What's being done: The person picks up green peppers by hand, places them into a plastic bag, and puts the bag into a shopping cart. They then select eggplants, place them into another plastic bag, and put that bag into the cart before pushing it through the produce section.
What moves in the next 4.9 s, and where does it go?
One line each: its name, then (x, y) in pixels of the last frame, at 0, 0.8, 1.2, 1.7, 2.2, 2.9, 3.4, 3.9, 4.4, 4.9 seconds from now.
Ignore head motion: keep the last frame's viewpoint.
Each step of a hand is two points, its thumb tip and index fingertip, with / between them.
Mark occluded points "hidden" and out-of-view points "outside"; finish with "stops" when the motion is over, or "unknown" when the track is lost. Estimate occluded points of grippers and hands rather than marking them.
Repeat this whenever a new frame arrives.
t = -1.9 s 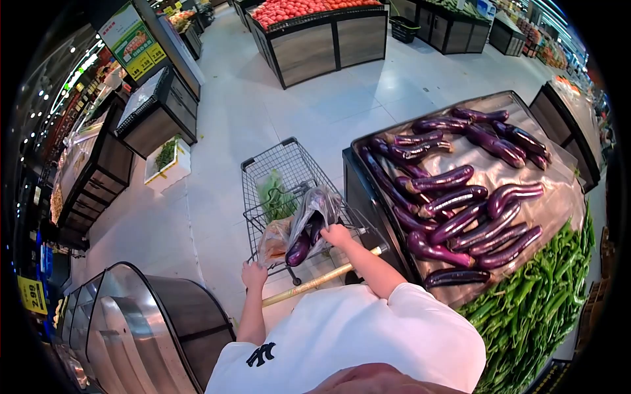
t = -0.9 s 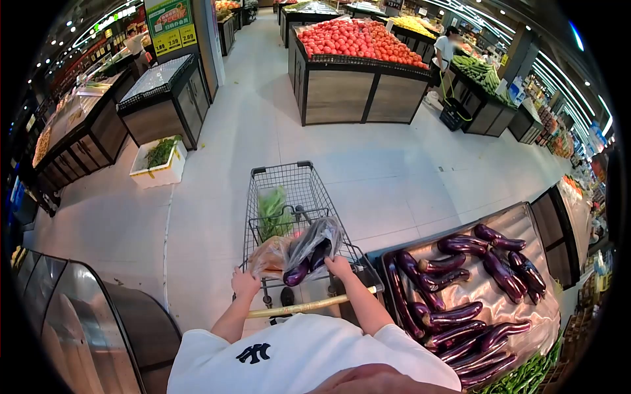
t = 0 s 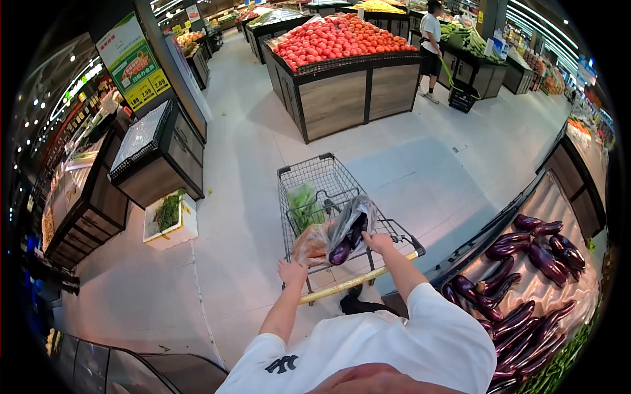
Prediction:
wire shopping cart: (330, 217) (355, 184) (367, 174) (386, 155) (410, 151) (450, 161) (473, 170) (491, 174) stops
clear plastic eggplant bag: (351, 227) (341, 207) (346, 202) (367, 196) (455, 202) (455, 202) (455, 202) (455, 202) (464, 214) (462, 216)
left hand: (301, 264)/(291, 261) (317, 235)/(306, 236) (316, 217)/(308, 217) (328, 175)/(324, 173) (361, 148)/(358, 148) (410, 144)/(406, 145) (433, 153)/(430, 153) (451, 159)/(447, 159) (459, 161)/(457, 160) (461, 161)/(459, 160)
right hand: (362, 235)/(372, 242) (370, 198)/(379, 210) (374, 196)/(380, 196) (385, 177)/(390, 192) (415, 191)/(418, 196) (452, 201)/(451, 204) (479, 211)/(478, 214) (495, 215)/(496, 216) (501, 178)/(498, 198) (503, 180)/(496, 193)

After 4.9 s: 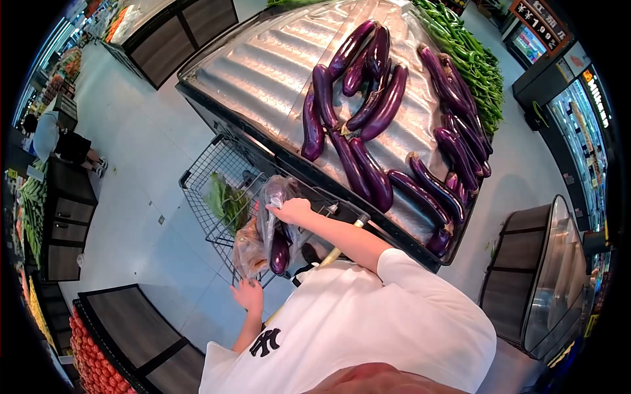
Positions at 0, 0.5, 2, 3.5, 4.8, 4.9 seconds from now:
clear plastic eggplant bag: (279, 219) (272, 217) (275, 215) (336, 204) (313, 207) (322, 205)
dark purple eggplant: hidden hidden hidden (375, 211) (396, 205) (406, 201)
left hand: (254, 281)/(248, 281) (251, 280)/(244, 282) (254, 202)/(259, 222) (360, 216)/(357, 235) (313, 207)/(305, 215) (317, 200)/(306, 193)
right hand: (269, 209)/(288, 213) (298, 221)/(303, 224) (330, 185)/(335, 204) (381, 221)/(382, 197) (406, 216)/(420, 199) (416, 215)/(435, 200)

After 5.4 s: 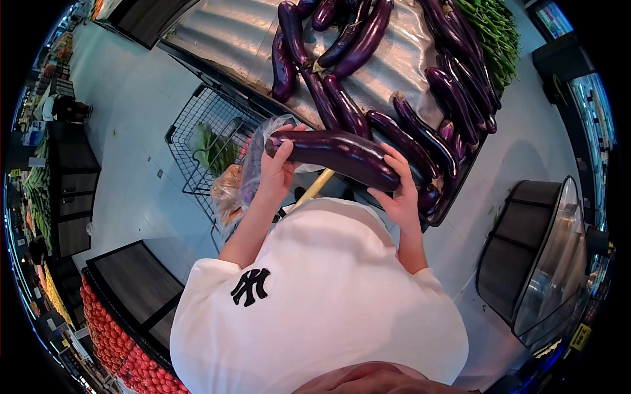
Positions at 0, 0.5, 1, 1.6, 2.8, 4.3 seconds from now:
clear plastic eggplant bag: (264, 153) (264, 153) (264, 153) (251, 164) (241, 175) (272, 155)
dark purple eggplant: (335, 153) (335, 171) (399, 71) (386, 83) stops
left hand: (286, 142)/(289, 126) (315, 150)/(313, 132) (316, 177)/(317, 166) (285, 159)/(284, 144) (242, 140)/(250, 127) (248, 159)/(254, 155)
right hand: (371, 188)/(389, 154) (387, 178)/(358, 186) (392, 107)/(404, 96) (305, 140)/(305, 133) (260, 152)/(264, 155) (280, 161)/(280, 141)

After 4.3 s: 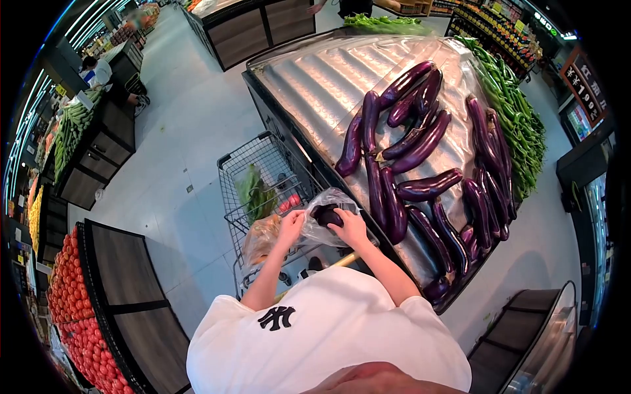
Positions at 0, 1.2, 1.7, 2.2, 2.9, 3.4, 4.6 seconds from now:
clear plastic eggplant bag: (325, 219) (319, 208) (327, 204) (327, 204) (327, 204) (327, 204) (318, 208)
thick dark purple eggplant: (327, 214) (393, 216) (390, 223) (376, 228) (408, 215) (440, 160) (440, 160)
left hand: (302, 214)/(307, 213) (301, 212)/(305, 210) (351, 193)/(359, 185) (358, 201)/(368, 189) (380, 253)/(384, 240) (344, 231)/(343, 221) (298, 186)/(300, 190)
right hand: (330, 225)/(336, 209) (424, 228)/(433, 219) (417, 263)/(435, 241) (408, 267)/(406, 246) (414, 232)/(402, 227) (396, 213)/(394, 213) (373, 249)/(371, 246)

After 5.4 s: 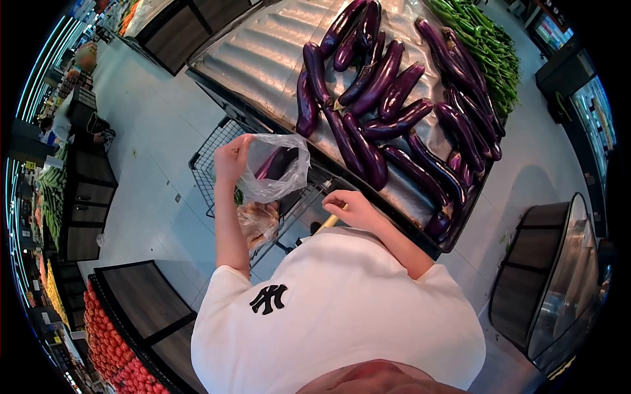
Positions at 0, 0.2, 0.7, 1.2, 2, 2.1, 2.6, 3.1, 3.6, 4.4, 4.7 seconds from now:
clear plastic eggplant bag: (275, 167) (285, 170) (346, 186) (348, 182) (332, 194) (333, 191) (327, 183) (320, 187) (314, 197) (331, 207) (326, 216)
curved dark purple eggplant: (281, 163) (274, 158) (318, 181) (353, 200) (391, 177) (399, 165) (415, 140) (448, 119) (439, 99) stops
bright purple eggplant: hidden hidden hidden hidden (322, 167) (316, 167) (308, 166) (302, 167) hidden hidden hidden
left hand: (250, 139)/(250, 136) (273, 140)/(274, 136) (352, 202)/(356, 198) (344, 192)/(344, 190) (315, 173)/(321, 174) (312, 176)/(320, 179) (309, 178)/(316, 180) (305, 184)/(312, 185) (299, 179)/(308, 175) (325, 227)/(337, 225) (298, 196)/(312, 195)
right hand: (328, 208)/(327, 204) (330, 204)/(329, 199) (351, 188)/(353, 178) (360, 213)/(364, 184) (420, 202)/(440, 169) (434, 194)/(451, 167) (455, 178)/(453, 167) (437, 139)/(430, 139) (318, 201)/(312, 196) (339, 195)/(342, 186) (338, 208)/(336, 193)

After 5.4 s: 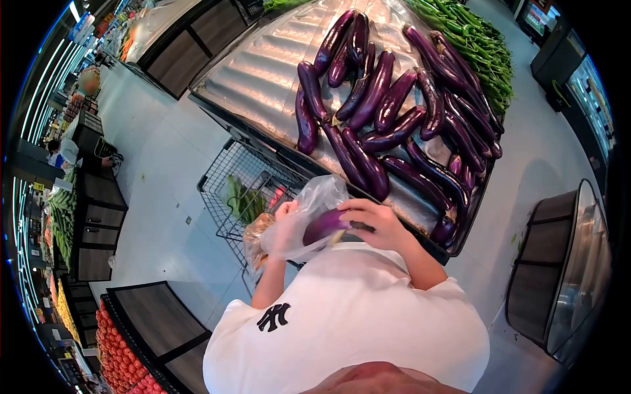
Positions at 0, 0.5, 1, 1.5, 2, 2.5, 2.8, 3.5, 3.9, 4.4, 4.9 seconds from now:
wire shopping cart: (254, 202) (254, 202) (254, 202) (254, 202) (254, 202) (254, 202) (254, 202) (254, 202) (256, 212) (254, 214) (252, 223)
clear plastic eggplant bag: (308, 217) (275, 199) (225, 158) (264, 190) stops
bright purple eggplant: (327, 225) (403, 164) (402, 175) (386, 171) (363, 187) (389, 190) (399, 195) (418, 77) stops
left hand: (296, 203)/(300, 207) (244, 195)/(247, 195) (202, 171)/(201, 172) (332, 175)/(337, 158) (338, 188)/(323, 155) (342, 181)/(353, 184) (359, 198)/(367, 207) (341, 231)/(342, 226) (307, 227)/(306, 223) (294, 226)/(295, 226) (276, 255)/(278, 255)
right hand: (351, 229)/(344, 218) (436, 183)/(454, 167) (434, 188)/(450, 172) (427, 190)/(445, 175) (419, 187)/(410, 187) (404, 205)/(409, 175) (369, 219)/(376, 194) (499, 104)/(490, 86) (312, 218)/(312, 211) stops

